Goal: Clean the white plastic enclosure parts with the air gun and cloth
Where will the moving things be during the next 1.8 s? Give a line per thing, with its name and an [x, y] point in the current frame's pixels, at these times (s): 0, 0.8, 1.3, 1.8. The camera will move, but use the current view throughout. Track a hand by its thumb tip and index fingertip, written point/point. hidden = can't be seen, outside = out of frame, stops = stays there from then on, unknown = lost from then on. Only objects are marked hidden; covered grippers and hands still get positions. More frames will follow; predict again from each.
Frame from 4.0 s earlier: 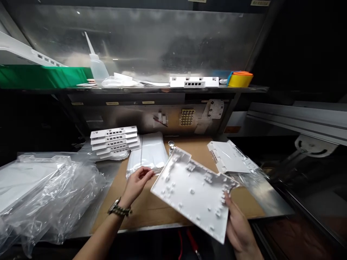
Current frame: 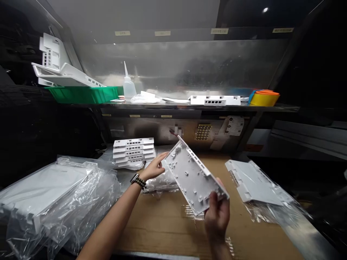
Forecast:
white plastic enclosure cover: [194, 178] [207, 208] [236, 188] [250, 178]
clear plastic bag: [165, 170] [189, 172] [235, 184] [258, 189]
left hand: [167, 168]/[170, 154] [179, 208]/[194, 182] unknown
right hand: [212, 191]/[215, 181] [235, 221]/[231, 208] unknown

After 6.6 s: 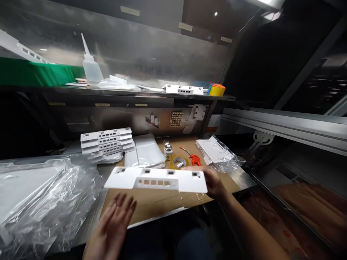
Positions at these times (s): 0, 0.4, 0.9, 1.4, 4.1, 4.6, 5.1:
white plastic enclosure cover: [157, 179] [151, 195] [134, 195] [112, 202] [140, 193] [143, 187] [138, 187]
small white cloth pad: [179, 164] [179, 164] [179, 164] [173, 149] [168, 196] [150, 187] [133, 210]
right hand: [196, 179]/[188, 168] [192, 180]/[183, 176] [185, 160]/[182, 160] [174, 150]/[172, 149] [166, 202]/[165, 195] [153, 190]/[151, 185] [137, 208]/[135, 208]

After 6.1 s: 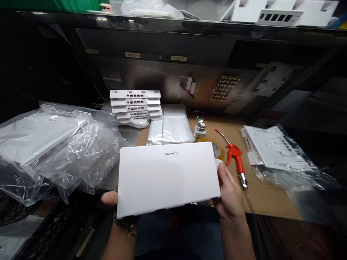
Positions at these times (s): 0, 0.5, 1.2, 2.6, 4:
white plastic enclosure cover: [168, 178] [178, 173] [189, 173] [152, 164] hidden
small white cloth pad: [219, 165] [243, 165] [250, 176] [236, 163] [210, 147]
left hand: [117, 192]/[143, 174] [158, 178]/[160, 173] [116, 169]/[147, 149] [123, 157]/[138, 154] unknown
right hand: [220, 163]/[213, 160] [244, 166]/[241, 164] [259, 177]/[243, 173] [232, 167]/[233, 165] [215, 149]/[214, 145]

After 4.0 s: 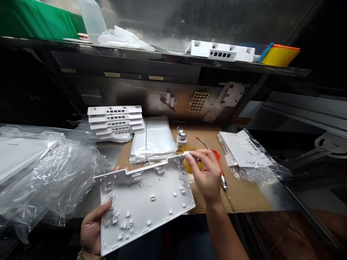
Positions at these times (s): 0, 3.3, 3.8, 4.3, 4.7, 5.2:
white plastic enclosure cover: hidden outside outside [123, 250] [179, 191] [207, 175]
red air gun: [216, 157] hidden hidden [215, 166] [224, 165] [224, 165]

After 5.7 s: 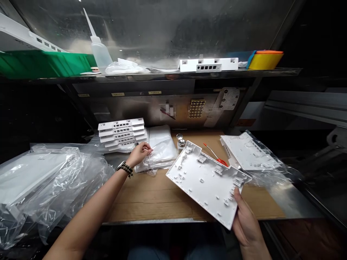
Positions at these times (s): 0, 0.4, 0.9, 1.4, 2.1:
white plastic enclosure cover: [207, 183] [164, 182] [168, 165] [183, 166] [183, 167]
clear plastic bag: [159, 148] [162, 143] [159, 135] [161, 150] [161, 152]
left hand: [153, 149]/[151, 148] [160, 150]/[159, 149] [156, 146]/[156, 141] [164, 149]/[170, 135] [162, 142]/[163, 135]
right hand: [234, 186]/[224, 181] [190, 167]/[184, 167] [192, 159]/[184, 158] [189, 189]/[196, 174] [190, 183]/[194, 175]

